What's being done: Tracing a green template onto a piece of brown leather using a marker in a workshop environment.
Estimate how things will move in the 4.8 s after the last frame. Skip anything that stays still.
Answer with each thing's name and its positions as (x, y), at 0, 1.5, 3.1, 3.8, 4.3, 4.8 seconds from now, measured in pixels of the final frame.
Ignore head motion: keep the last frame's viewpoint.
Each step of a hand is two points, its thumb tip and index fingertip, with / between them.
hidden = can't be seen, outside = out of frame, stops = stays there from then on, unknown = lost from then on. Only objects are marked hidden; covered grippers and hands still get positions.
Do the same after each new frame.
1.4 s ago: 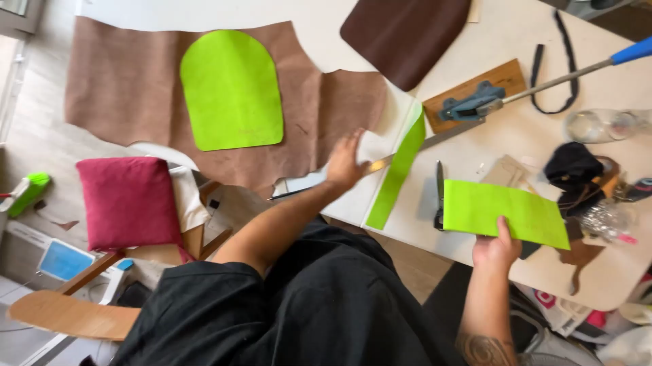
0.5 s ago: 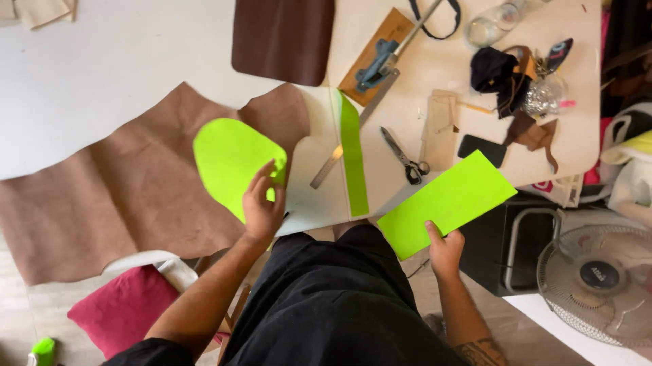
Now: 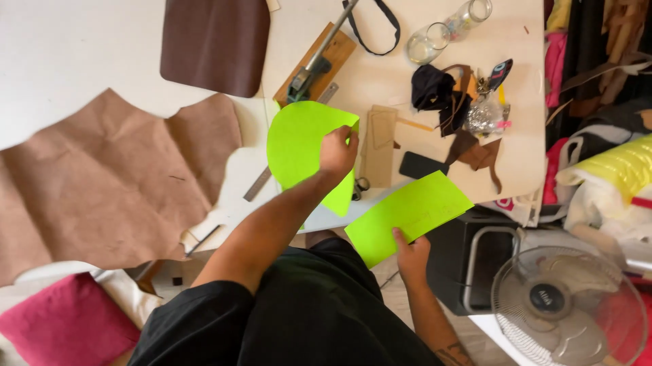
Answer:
long green rectangular template: (410, 218) (175, 298) (11, 205) (72, 147) (139, 111) (123, 125)
rounded green template: (309, 153) (325, 156) stops
large brown leather hide: (112, 188) (112, 188) (134, 202) (119, 165) (203, 139) (134, 151)
left hand: (354, 134)/(353, 136) (87, 290)/(94, 299) (49, 226)/outside (99, 174)/(55, 148) (150, 165)/(128, 129) (96, 165)/(72, 131)
right hand: (395, 229)/(399, 227) (242, 223)/(249, 225) (248, 126)/(249, 123) (256, 61)/(255, 59) unknown

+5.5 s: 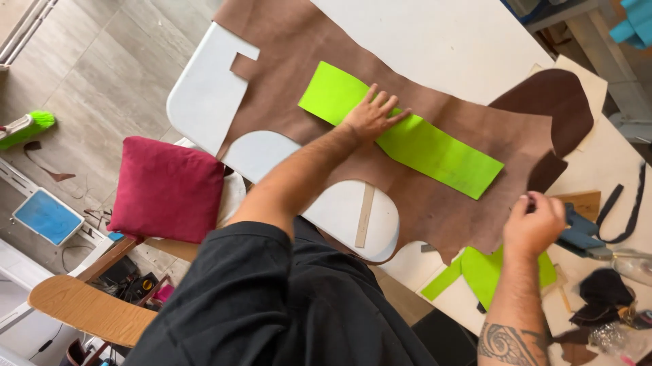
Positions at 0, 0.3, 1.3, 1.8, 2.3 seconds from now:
long green rectangular template: (397, 132) (322, 108) (391, 188) (397, 202) (371, 191)
large brown leather hide: (392, 163) (396, 120) (418, 147) (418, 150) (411, 155)
left hand: (374, 131)/(412, 111) (302, 131)/(324, 85) (352, 188)/(379, 176) (359, 202)/(395, 187) (317, 160)/(344, 144)
right hand: (529, 200)/(532, 193) (446, 161)/(460, 145) (504, 145)/(511, 147) (453, 168)/(462, 160) (423, 217)/(430, 209)

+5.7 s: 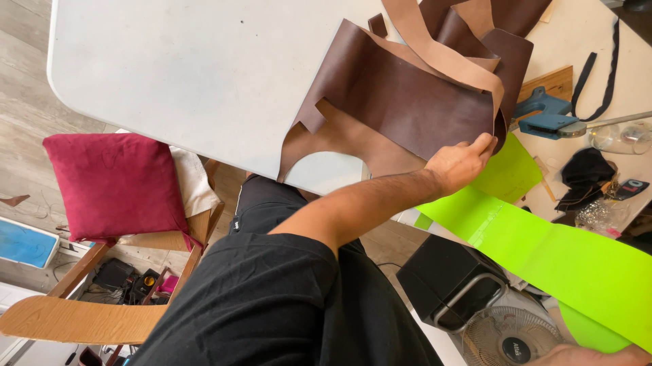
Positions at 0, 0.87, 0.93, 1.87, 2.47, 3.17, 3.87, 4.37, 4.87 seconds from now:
long green rectangular template: hidden (490, 168) (471, 176) (267, 38) (244, 73) (240, 42) (235, 35) (234, 35) (232, 45)
large brown leather hide: (407, 107) (350, 98) (345, 93) (307, 50) stops
left hand: (474, 158)/(492, 140) (40, 10)/outside outside outside (152, 19)/(160, 19) (249, 99)/(268, 47) (239, 67)/(251, 22) (208, 60)/(207, 9) (125, 17)/outside

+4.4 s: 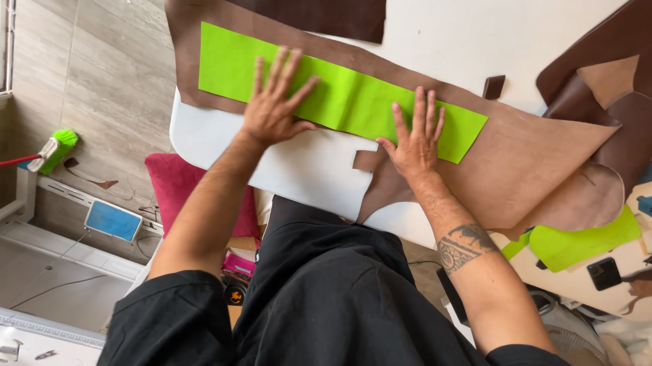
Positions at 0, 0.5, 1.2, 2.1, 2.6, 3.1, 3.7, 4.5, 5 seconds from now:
long green rectangular template: (344, 99) (333, 97) (339, 100) (332, 94) (331, 98) (330, 96) (328, 97) (339, 97) (336, 96)
large brown leather hide: (453, 171) (453, 171) (453, 171) (453, 171) (453, 171) (453, 171) (453, 171) (454, 167) (443, 162)
left hand: (321, 132)/(322, 75) (239, 75)/(196, 50) (223, 67)/(192, 57) (201, 68)/(186, 62) (201, 68)/(188, 64) (191, 71)/(180, 62) (382, 136)/(399, 100) (396, 133)/(413, 110) (392, 127)/(396, 124)
right hand: (370, 139)/(393, 101) (444, 166)/(484, 154) (442, 157)/(473, 144) (470, 132)/(474, 131) (464, 137)/(468, 136) (463, 138)/(468, 137) (460, 138)/(469, 135) (471, 111)/(463, 95) (447, 114)/(436, 111)

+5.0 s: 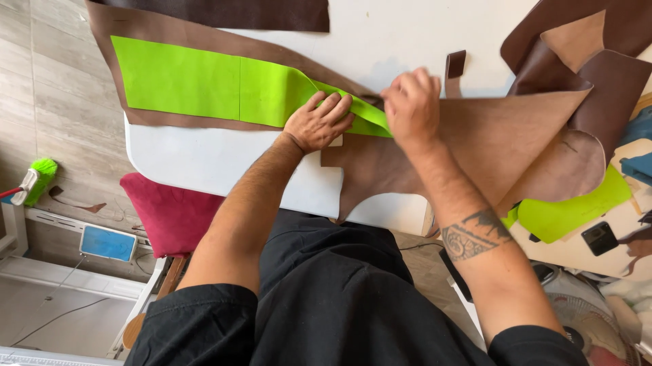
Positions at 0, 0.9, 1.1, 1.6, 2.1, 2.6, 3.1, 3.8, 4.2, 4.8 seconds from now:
large brown leather hide: (397, 150) (416, 159) (420, 154) stops
left hand: (345, 119)/(350, 115) (348, 121)/(354, 108) (346, 122)/(363, 107) (351, 116)/(366, 94) (345, 142)/(358, 97) (297, 137)/(291, 77) (295, 134)/(290, 77) (354, 141)/(372, 104) (364, 155)/(387, 106) unknown
right hand: (399, 98)/(385, 96) (378, 131)/(371, 119) (377, 127)/(381, 107) (394, 140)/(408, 120) (358, 134)/(378, 99) (359, 138)/(381, 99) (361, 134)/(390, 95) (362, 246)/(381, 218) (382, 271)/(400, 245) (415, 306)/(432, 296)

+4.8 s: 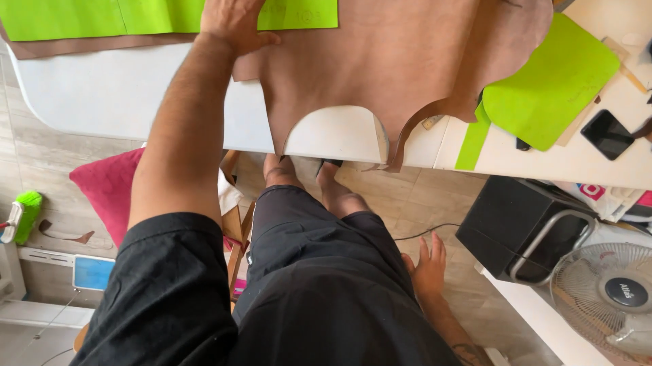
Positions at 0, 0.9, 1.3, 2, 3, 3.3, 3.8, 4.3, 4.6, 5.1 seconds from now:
large brown leather hide: (351, 61) (351, 61) (351, 61) (351, 61) (351, 61) (351, 61) (336, 45) (338, 40) (268, 1) (268, 1)
thin black marker: hidden (286, 116) (286, 116) (301, 111) (325, 108) outside outside outside outside outside
right hand: (403, 252)/(421, 237) (370, 210)/(367, 195) (298, 180)/(296, 166) (299, 121)/(302, 117) (323, 127)/(315, 113) outside outside outside outside (208, 13)/outside

